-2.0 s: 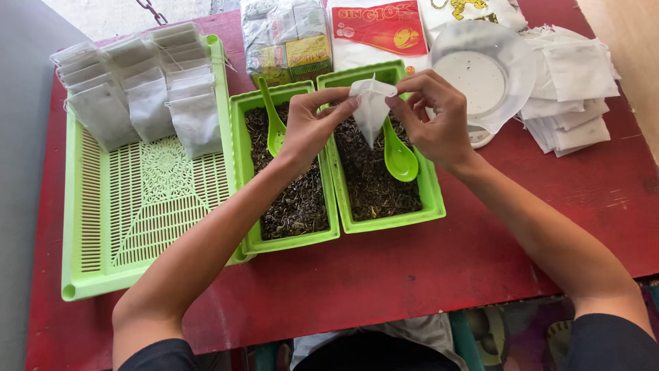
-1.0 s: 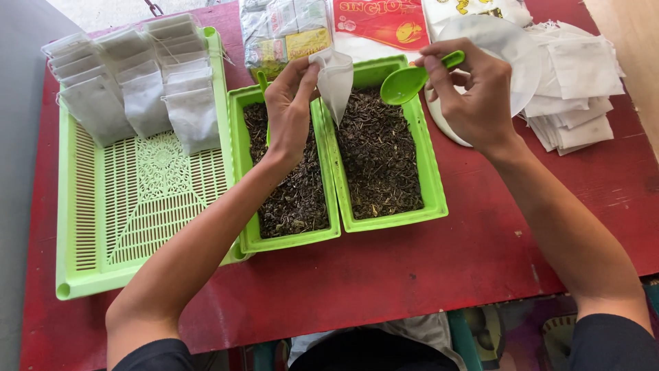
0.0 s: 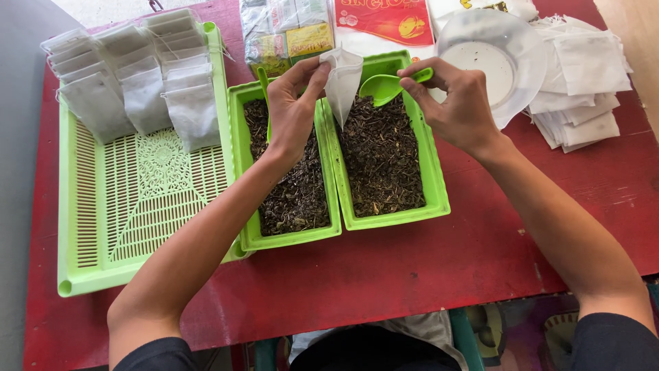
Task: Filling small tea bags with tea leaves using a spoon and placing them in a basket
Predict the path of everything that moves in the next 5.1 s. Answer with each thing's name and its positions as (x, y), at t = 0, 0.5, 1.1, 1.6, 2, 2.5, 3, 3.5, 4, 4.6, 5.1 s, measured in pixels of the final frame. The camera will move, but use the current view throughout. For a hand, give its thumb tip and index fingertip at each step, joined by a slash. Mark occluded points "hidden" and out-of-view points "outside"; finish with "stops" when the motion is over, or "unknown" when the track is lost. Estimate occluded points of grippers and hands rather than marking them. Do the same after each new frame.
white tea bag: (343, 85) (353, 88) (365, 100) (365, 100) (348, 81) (337, 78) (340, 82) (342, 83) (341, 84) stops
green plastic spoon: (391, 86) (422, 55) (425, 51) (405, 60) (411, 55) (392, 81) (402, 86) (405, 83) (406, 82) (414, 92) (413, 93)
left hand: (329, 68)/(334, 60) (340, 76)/(340, 67) (358, 93)/(354, 81) (357, 93)/(354, 81) (331, 72)/(332, 58) (318, 65)/(324, 58) (321, 65)/(329, 61) (322, 68)/(330, 63) stops
right hand: (401, 84)/(403, 73) (439, 41)/(443, 35) (449, 44)/(460, 36) (417, 82)/(425, 76) (420, 70)/(423, 64) (406, 102)/(389, 93) (412, 84)/(408, 78) (421, 67)/(422, 68) stops

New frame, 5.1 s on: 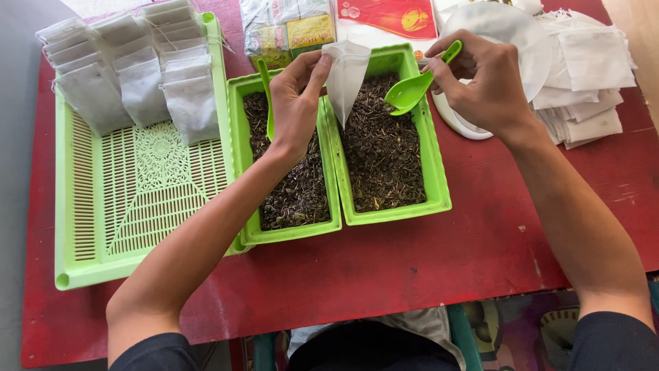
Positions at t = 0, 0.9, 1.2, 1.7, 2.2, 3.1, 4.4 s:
white tea bag: (347, 80) (375, 100) (384, 119) (369, 103) (338, 88) (383, 57) (379, 41)
green plastic spoon: (417, 87) (455, 79) (458, 77) (418, 59) (389, 126) (387, 166) (387, 166)
left hand: (329, 61)/(336, 55) (370, 93)/(373, 72) (384, 111)/(391, 95) (360, 83)/(362, 67) (320, 64)/(326, 56) (379, 100)/(383, 84) (366, 91)/(354, 81)
right hand: (428, 61)/(429, 60) (483, 26)/(475, 23) (486, 24)/(479, 21) (437, 62)/(437, 50) (401, 100)/(396, 67) (396, 86)/(406, 84) (394, 90)/(405, 72)

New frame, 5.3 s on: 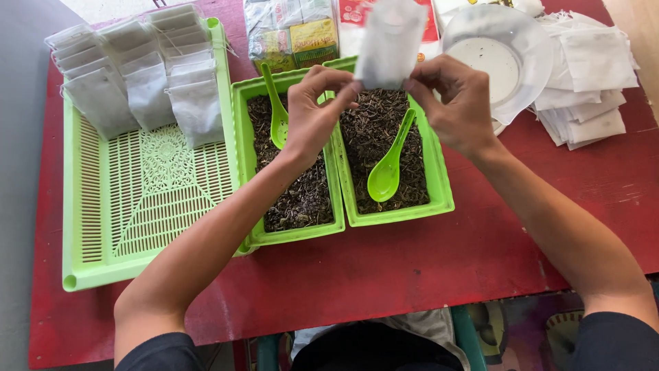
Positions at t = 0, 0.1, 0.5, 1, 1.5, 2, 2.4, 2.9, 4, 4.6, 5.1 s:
white tea bag: (390, 43) (399, 53) (364, 60) (373, 71) (387, 46) (402, 36) (424, 29) (415, 29) (584, 82) (485, 98) (370, 42)
left hand: (361, 89)/(358, 84) (372, 97)/(370, 92) (379, 110)/(361, 55) (373, 97)/(380, 86) (388, 61)/(394, 65) (397, 32)/(417, 45) (424, 11)/(434, 24) (397, 1)/(439, 32) (567, 89)/(583, 96) (471, 109)/(494, 103) (376, 78)/(370, 48)
right hand: (404, 84)/(405, 78) (397, 93)/(398, 86) (395, 91)/(397, 87) (393, 97)/(395, 90) (406, 77)/(415, 74) (425, 58)/(432, 57) (436, 51)/(446, 50) (431, 63)/(439, 61) (419, 53)/(408, 63) (377, 50)/(401, 56) (422, 34)/(405, 46)

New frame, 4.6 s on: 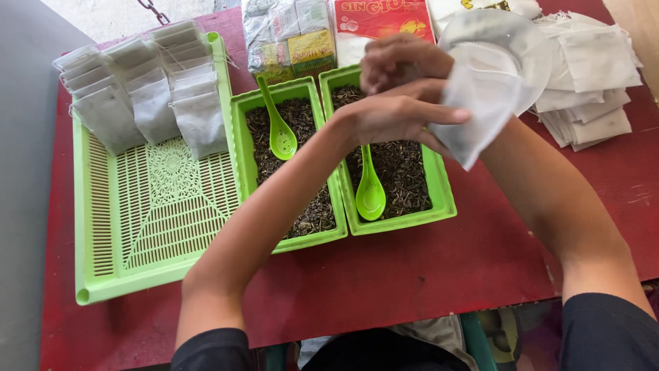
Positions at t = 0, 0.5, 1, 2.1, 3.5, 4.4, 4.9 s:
white tea bag: (479, 106) (364, 54) (376, 63) (375, 50) (376, 65) (381, 80) (407, 62)
left hand: (464, 118)/(489, 110) (371, 89)/(365, 59) (368, 94)/(367, 73) (365, 97)/(355, 82) (362, 96)/(345, 68) (364, 96)/(364, 97) (395, 89)/(400, 82)
right hand: (371, 61)/(395, 66) (414, 45)/(399, 56) (381, 87)/(381, 62) (380, 95)/(388, 81) (375, 99)/(380, 66) (379, 102)/(376, 82) (406, 80)/(406, 60)

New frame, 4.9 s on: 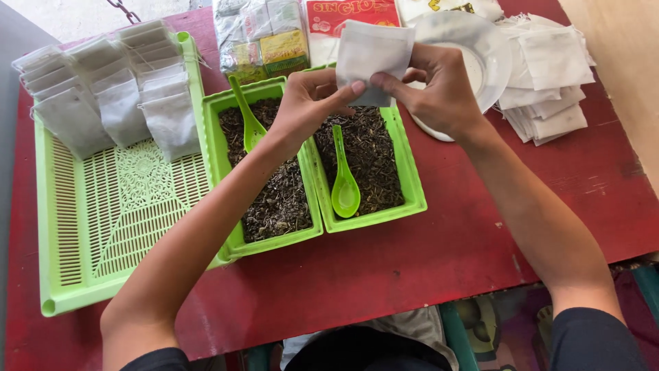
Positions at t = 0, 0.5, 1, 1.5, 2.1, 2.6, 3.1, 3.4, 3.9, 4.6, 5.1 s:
white tea bag: (373, 62) (453, 36) (473, 52) (471, 65) (459, 64) (459, 65) (461, 67) (463, 63) (462, 64) (450, 66) (444, 70)
left hand: (361, 88)/(368, 82) (441, 38)/(435, 44) (463, 46)/(450, 48) (457, 57)/(446, 64) (447, 70)/(432, 70) (449, 72)/(440, 75) (451, 76)/(444, 77) (451, 62)/(440, 75) (444, 55)/(437, 30) (448, 75)/(444, 73) (450, 82)/(434, 60)
right hand: (373, 79)/(373, 61) (465, 31)/(480, 18) (495, 43)/(515, 39) (492, 62)/(503, 65) (478, 44)/(484, 31) (484, 54)/(489, 41) (466, 82)/(474, 75) (475, 67)/(493, 69) (483, 42)/(499, 26) (463, 65)/(453, 69) (458, 76)/(442, 64)

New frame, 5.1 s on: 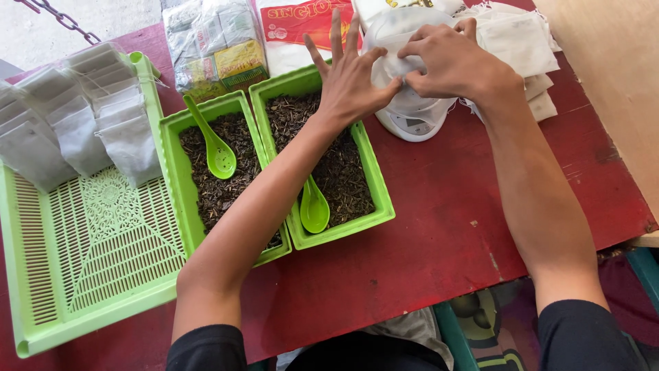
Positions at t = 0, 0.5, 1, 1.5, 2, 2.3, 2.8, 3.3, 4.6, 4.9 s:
white tea bag: (399, 68) (400, 65) (414, 67) stops
left hand: (404, 81)/(389, 59) (401, 82)/(389, 65) (405, 66)/(402, 40) (391, 58)/(400, 38) (384, 56)/(393, 35) (388, 57)/(389, 31) (378, 47)/(369, 19) stops
right hand: (414, 74)/(398, 61) (403, 68)/(405, 69) (445, 27)/(424, 7) (429, 135)/(476, 29) (428, 142)/(494, 29) (431, 139)/(483, 31) (423, 134)/(464, 41) (425, 132)/(455, 41) stops

